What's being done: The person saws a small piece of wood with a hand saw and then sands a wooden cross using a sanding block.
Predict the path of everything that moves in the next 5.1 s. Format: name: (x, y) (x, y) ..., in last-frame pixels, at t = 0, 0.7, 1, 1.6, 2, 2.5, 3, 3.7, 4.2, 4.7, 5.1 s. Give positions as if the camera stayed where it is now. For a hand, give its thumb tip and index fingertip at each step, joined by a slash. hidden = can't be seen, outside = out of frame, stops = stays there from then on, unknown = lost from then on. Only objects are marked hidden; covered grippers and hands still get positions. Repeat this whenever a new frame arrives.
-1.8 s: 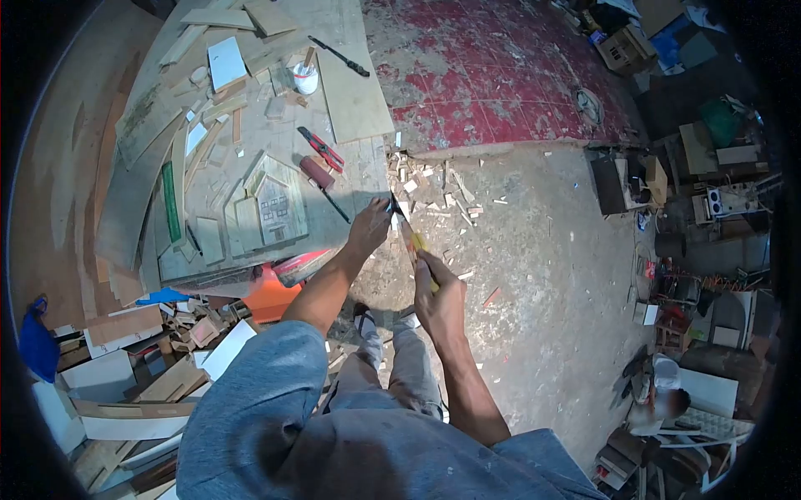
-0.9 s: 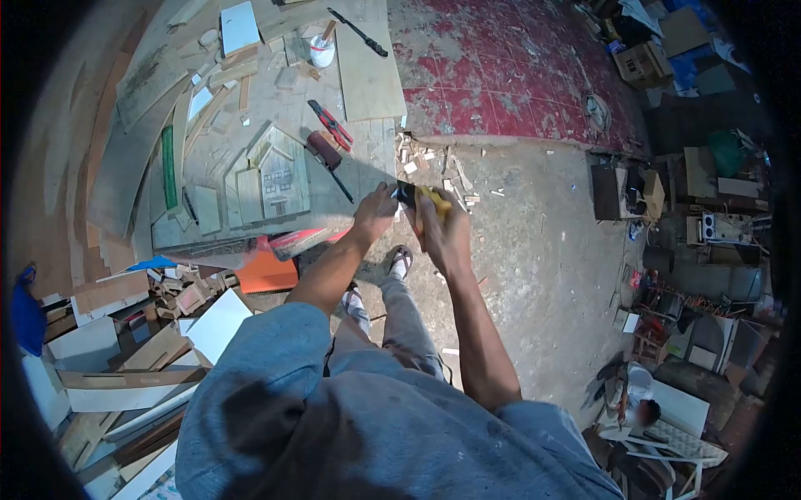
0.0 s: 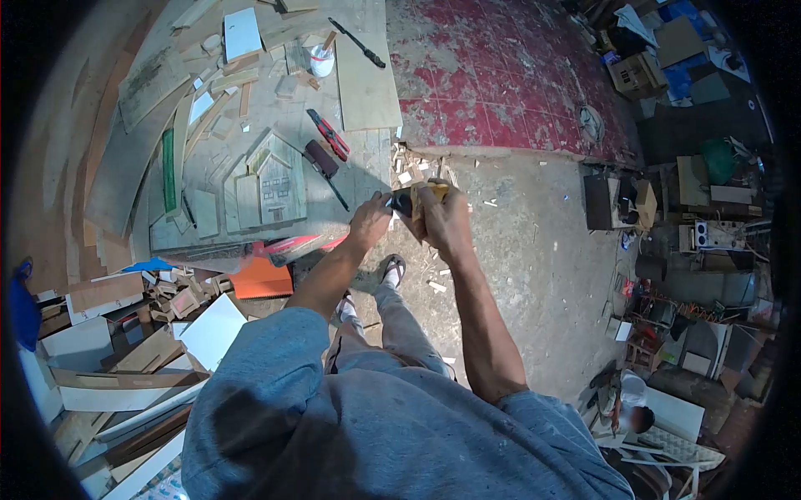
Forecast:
hand saw with yellow handle: (414, 203) (415, 197) (416, 198) (409, 198) (406, 196) (455, 186) (440, 228) (402, 263) stops
right hand: (423, 184)/(422, 190) (420, 179)/(419, 193) (423, 180)/(421, 197) (418, 174)/(416, 192) (412, 169)/(410, 187) (481, 160)/(471, 173) (449, 258)/(455, 249) (398, 302)/(408, 285) (403, 311)/(414, 294) (407, 313)/(413, 296) (402, 305)/(411, 288)

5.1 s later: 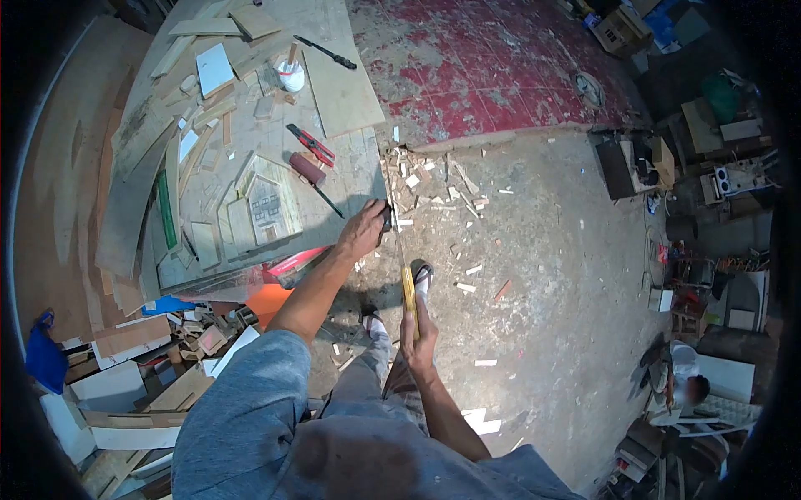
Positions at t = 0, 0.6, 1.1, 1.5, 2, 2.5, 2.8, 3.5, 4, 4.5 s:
hand saw with yellow handle: (405, 264) (402, 250) (417, 260) (407, 255) (401, 254) (397, 233) (399, 230) (403, 254) (400, 238) (391, 206)
right hand: (410, 307)/(418, 288) (408, 294)/(415, 278) (426, 311)/(433, 292) (414, 301)/(421, 282) (406, 298)/(413, 278) (403, 287)/(408, 269) (404, 285)/(405, 270) (407, 293)/(407, 276) (407, 278)/(408, 265) (404, 220)/(407, 215)

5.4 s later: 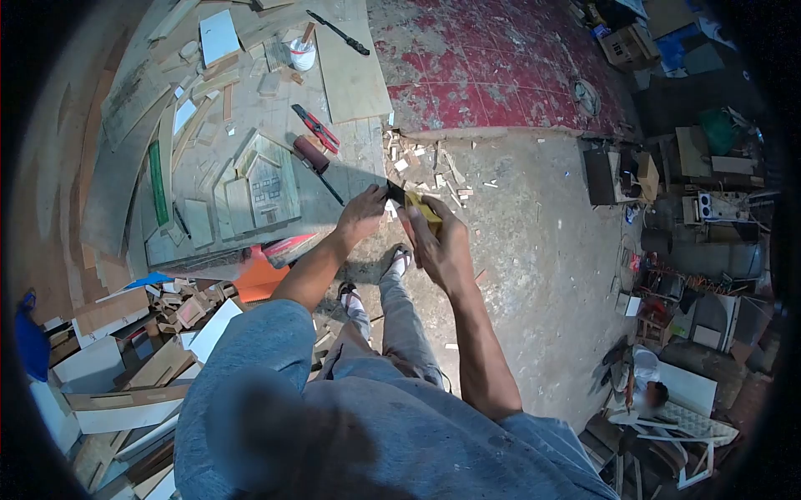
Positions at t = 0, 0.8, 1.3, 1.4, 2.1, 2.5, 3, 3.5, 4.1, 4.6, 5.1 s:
hand saw with yellow handle: (411, 204) (416, 202) (403, 194) (404, 195) (414, 197) (401, 194) (412, 192) (409, 193) (404, 190) (431, 164) (390, 123)
right hand: (414, 210)/(420, 205) (421, 200)/(423, 203) (412, 191)/(413, 191) (413, 191)/(413, 195) (419, 182)/(418, 191) (403, 171)/(408, 182) (416, 154)/(420, 183) (417, 145)/(421, 174) (411, 149)/(415, 176) (448, 118)/(441, 137) (411, 176)/(391, 163)

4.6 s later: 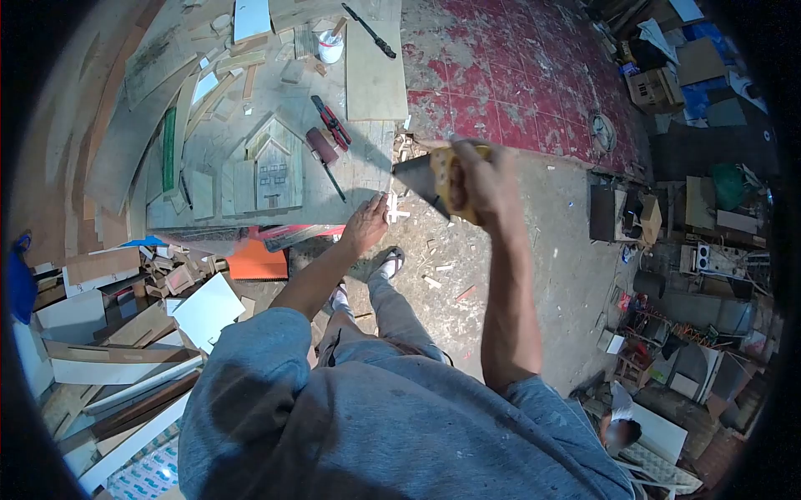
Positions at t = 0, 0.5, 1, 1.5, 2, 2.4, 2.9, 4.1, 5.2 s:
hand saw with yellow handle: (436, 177) (403, 131) (362, 100) stops
small wooden cross: (394, 212) (394, 211) (385, 200) (396, 203) (347, 176) (297, 157) (274, 143) (253, 186) hidden
reddish-brown sandpaper: (322, 146) (322, 146) (322, 146) (322, 146) (322, 146) (322, 146) (322, 146) (364, 137) (192, 235)
left hand: (385, 216)/(381, 205) (373, 217)/(375, 202) (386, 220)/(385, 208) (380, 205)/(380, 203) (353, 184)/(343, 168) (298, 172)/(308, 160) (274, 150)/(273, 137) (250, 182)/(247, 178) (177, 236)/(183, 232)
right hand: (457, 138)/(449, 154) (414, 186)/(397, 170) (391, 154)/(389, 133) (416, 193)/(407, 187) (357, 177)/(359, 174) (362, 186)/(371, 174) (382, 198)/(385, 180) (358, 129)/(355, 130) (187, 228)/(170, 214)

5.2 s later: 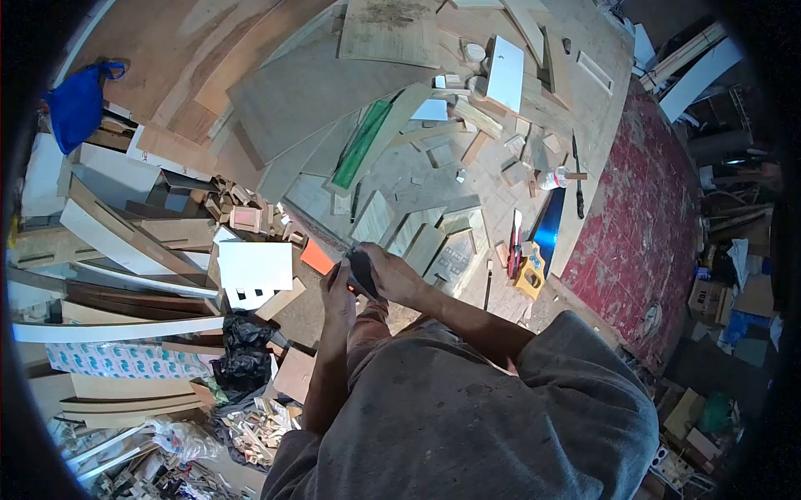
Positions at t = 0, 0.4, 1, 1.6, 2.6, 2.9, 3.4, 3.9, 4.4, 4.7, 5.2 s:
reddish-brown sandpaper: (362, 271) (321, 281) (330, 270) (294, 326) (307, 303) (341, 286) (363, 235) (392, 205) (465, 227) (506, 237) (570, 265)
small wooden block: (442, 155) (431, 157) (459, 167) hidden (449, 156) (453, 153) (471, 157) (407, 223) (462, 223) (499, 229) (555, 254)
left hand: (347, 263)/(352, 261) (312, 272)/(310, 275) (322, 263)/(318, 273) (279, 316)/(279, 323) (302, 295)/(300, 293) (334, 282)/(328, 281) (354, 226)/(351, 238) (403, 213)/(398, 207) (445, 226)/(456, 221) (500, 253)/(497, 234) (544, 265)/(543, 229)
right hand: (370, 271)/(360, 246) (431, 167)/(435, 143) (446, 173)/(465, 159) (468, 132)/(475, 109) (518, 145)/(526, 142) (470, 153)/(469, 144) (492, 154)/(479, 152) (426, 243)/(416, 214) (467, 254)/(481, 222) (497, 274)/(521, 241) (578, 277)/(569, 267)

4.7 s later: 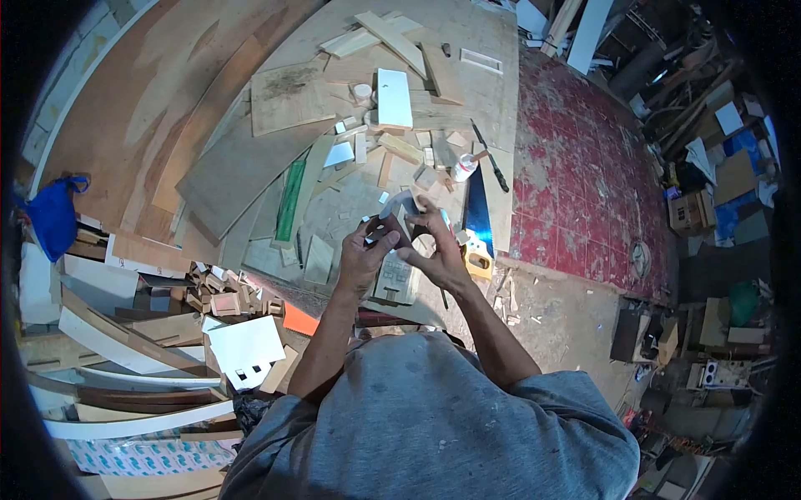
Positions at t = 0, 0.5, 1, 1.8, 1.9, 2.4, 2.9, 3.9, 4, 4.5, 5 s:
small wooden cross: hidden (431, 227) (455, 253) (463, 246) (464, 245) (470, 241) (474, 234) (469, 242) (472, 236) (464, 230) (464, 231)
reddish-brown sandpaper: (398, 220) (471, 221) (464, 227) (473, 251) (476, 255) (488, 244) (496, 239) (487, 241) (485, 227) (489, 238) (483, 233)
small wooden block: (404, 221) (466, 223) (461, 226) (471, 227) (470, 228) (476, 227) (486, 236) (475, 234) (474, 220) (479, 234) (472, 227)
left hand: (395, 233)/(392, 221) (440, 228)/(426, 200) (453, 229)/(466, 239) (461, 242)/(473, 247) (466, 243)/(473, 238) (475, 251)/(475, 234) (467, 242)/(470, 228) (466, 243)/(471, 234) (470, 240)/(475, 231) (460, 233)/(463, 225) (455, 237)/(458, 228)
right hand: (399, 251)/(409, 216) (478, 226)/(471, 223) (465, 253)/(483, 232) (482, 253)/(496, 235) (482, 254)/(490, 236) (479, 266)/(484, 242) (491, 248)/(502, 234) (485, 252)/(491, 240) (483, 239)/(488, 229) (487, 247)/(493, 234) (481, 243)/(486, 232)

